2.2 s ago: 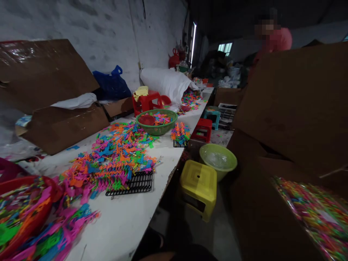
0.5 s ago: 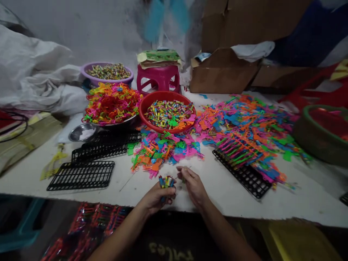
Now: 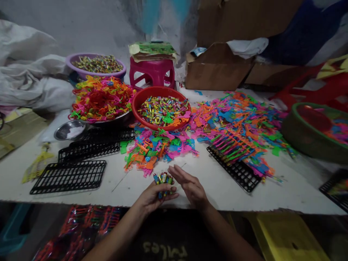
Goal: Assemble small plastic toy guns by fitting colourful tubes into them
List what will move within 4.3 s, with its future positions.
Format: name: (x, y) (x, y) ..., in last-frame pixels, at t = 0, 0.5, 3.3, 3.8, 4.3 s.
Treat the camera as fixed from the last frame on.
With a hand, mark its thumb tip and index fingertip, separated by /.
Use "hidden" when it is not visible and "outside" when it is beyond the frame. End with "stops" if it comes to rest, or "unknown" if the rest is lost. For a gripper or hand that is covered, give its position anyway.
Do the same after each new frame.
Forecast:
yellow plastic stool: (283, 238) (283, 238) (283, 238) (287, 244) (292, 251)
bunch of colourful tubes: (164, 181) (169, 187) hidden hidden (156, 195)
left hand: (171, 187)/(170, 180) (178, 201)/(179, 188) unknown
right hand: (181, 180)/(174, 165) (169, 168)/(167, 171) (259, 213)/(249, 214) unknown

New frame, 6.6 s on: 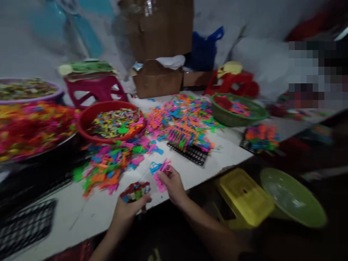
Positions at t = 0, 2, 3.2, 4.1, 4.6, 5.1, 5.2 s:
bunch of colourful tubes: (135, 193) (128, 188) (116, 186) (124, 183) (112, 184) (119, 181) (120, 180)
pink toy gun: (162, 176) (171, 159) stops
blue toy gun: (155, 167) hidden (135, 170) (150, 160) (152, 156) (154, 151) (154, 151)
pink toy gun: hidden hidden hidden hidden (148, 146) (133, 173) (136, 168)
left hand: (148, 194)/(144, 187) (142, 188)/(134, 189) (128, 182)/(127, 178) (133, 181)/(132, 182) (124, 179)/(121, 179) (129, 179)/(129, 178) (129, 179)/(129, 178)
right hand: (157, 171)/(161, 174) (215, 171)/(222, 176) (134, 166)/(139, 172) (150, 159)/(154, 163) (146, 144)/(149, 146) (132, 167)/(135, 168) (134, 164)/(138, 166)

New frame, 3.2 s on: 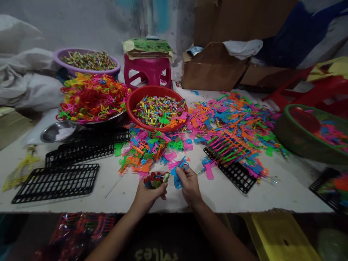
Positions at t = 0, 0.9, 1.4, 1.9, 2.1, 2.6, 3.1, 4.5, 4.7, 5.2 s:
bunch of colourful tubes: (156, 180) (160, 177) (148, 173) (157, 174) (158, 173) (159, 178) (163, 182) (144, 176) (150, 174) (145, 173)
blue toy gun: (178, 173) (191, 165) (196, 162) (201, 157) (201, 157) (201, 157) (201, 157) hidden hidden hidden
pink toy gun: hidden hidden (187, 145) (172, 172) (177, 169) (178, 173) (180, 172) hidden hidden hidden
pink toy gun: hidden hidden hidden hidden hidden hidden hidden hidden (184, 158) (164, 175)
left hand: (169, 183)/(165, 175) (170, 180)/(167, 179) (161, 173)/(156, 170) (167, 176)/(165, 173) (168, 178)/(166, 174) (170, 180)/(168, 172) (173, 183)/(174, 174) (154, 174)/(152, 173) (159, 172)/(157, 169) (160, 171)/(156, 169)
right hand: (177, 168)/(179, 174) (191, 162)/(192, 168) (186, 142)/(188, 145) (173, 166)/(174, 167) (176, 164)/(178, 167) (178, 169)/(181, 173) (178, 170)/(180, 175) (188, 153)/(189, 153) (186, 164)/(186, 167) (179, 181)/(177, 170)

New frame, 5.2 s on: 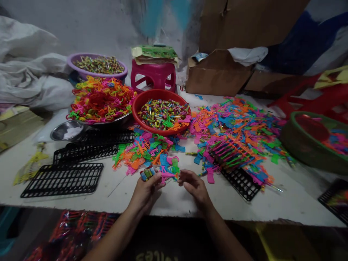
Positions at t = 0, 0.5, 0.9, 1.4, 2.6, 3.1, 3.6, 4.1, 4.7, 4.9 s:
bunch of colourful tubes: (148, 174) (155, 179) (160, 188) (163, 191) (153, 181) (150, 176) (162, 180) (161, 181) (159, 184) (156, 182)
pink toy gun: (166, 177) (175, 179) (181, 178) (181, 178) hidden hidden hidden hidden hidden hidden
green toy gun: (174, 167) (174, 167) (174, 167) (174, 167) (175, 169) (168, 169) (177, 190) (187, 174) (181, 175) (178, 175)
left hand: (163, 173)/(159, 171) (167, 179)/(165, 175) (171, 189)/(170, 180) (163, 192)/(172, 180) (163, 180)/(160, 179) (165, 174)/(162, 173) (172, 183)/(168, 185) (174, 181)/(171, 178) (172, 182)/(170, 183) (171, 183)/(171, 189)
right hand: (182, 184)/(179, 172) (174, 176)/(170, 178) (178, 174)/(178, 183) (177, 175)/(178, 184) (170, 171)/(173, 158) (173, 171)/(178, 170) (179, 188)/(176, 177) (184, 169)/(183, 173) (180, 172)/(179, 177) (180, 173)/(179, 174)

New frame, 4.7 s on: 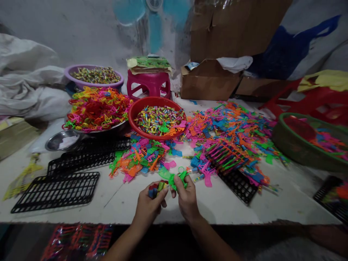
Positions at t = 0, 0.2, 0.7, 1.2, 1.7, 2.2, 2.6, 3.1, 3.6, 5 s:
bunch of colourful tubes: (156, 190) (153, 188) (153, 189) (153, 186) (154, 186) (157, 192) (146, 183) (152, 179) (154, 181) hidden
green toy gun: (175, 179) (172, 180) (170, 185) hidden hidden hidden hidden hidden hidden hidden
pink toy gun: hidden hidden (170, 164) (170, 164) (171, 176) (170, 175) (205, 153) hidden hidden hidden
left hand: (168, 187)/(167, 188) (168, 188)/(168, 195) (168, 192)/(167, 197) (161, 185)/(160, 182) (163, 185)/(161, 179) (166, 190)/(165, 183) (155, 180)/(155, 178) (157, 178)/(157, 176) (160, 179)/(162, 181) (142, 168)/(143, 165)
right hand: (176, 176)/(176, 181) (176, 177)/(175, 179) (172, 184)/(173, 186) (180, 161)/(179, 158) (169, 172)/(173, 178) (166, 176)/(169, 183) (192, 155)/(196, 151) (169, 163)/(173, 169) (168, 171)/(169, 178) (154, 163)/(158, 167)

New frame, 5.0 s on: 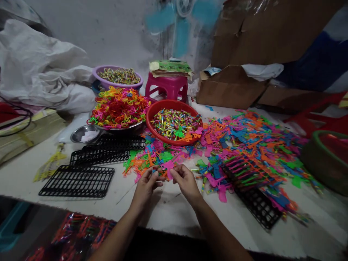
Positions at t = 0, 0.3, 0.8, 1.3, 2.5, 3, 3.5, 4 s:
pink toy gun: (169, 169) (178, 179) (181, 181) (193, 173) hidden hidden hidden hidden
blue toy gun: hidden hidden hidden hidden (182, 162) (180, 173) (176, 195) (170, 189)
green toy gun: (179, 133) (179, 133) (179, 133) (179, 133) (179, 133) (179, 133) (182, 139) (186, 147)
left hand: (159, 172)/(158, 168) (174, 182)/(172, 177) (174, 187)/(172, 181) (174, 193)/(171, 178) (166, 175)/(165, 163) (161, 176)/(162, 167) (175, 199)/(178, 189) (162, 176)/(165, 172)
right hand: (172, 168)/(174, 173) (176, 179)/(178, 186) (178, 184)/(182, 196) (195, 175)/(196, 182) (183, 161)/(181, 161) (180, 167)/(182, 171) (174, 129)/(176, 122) (182, 139)/(181, 137)

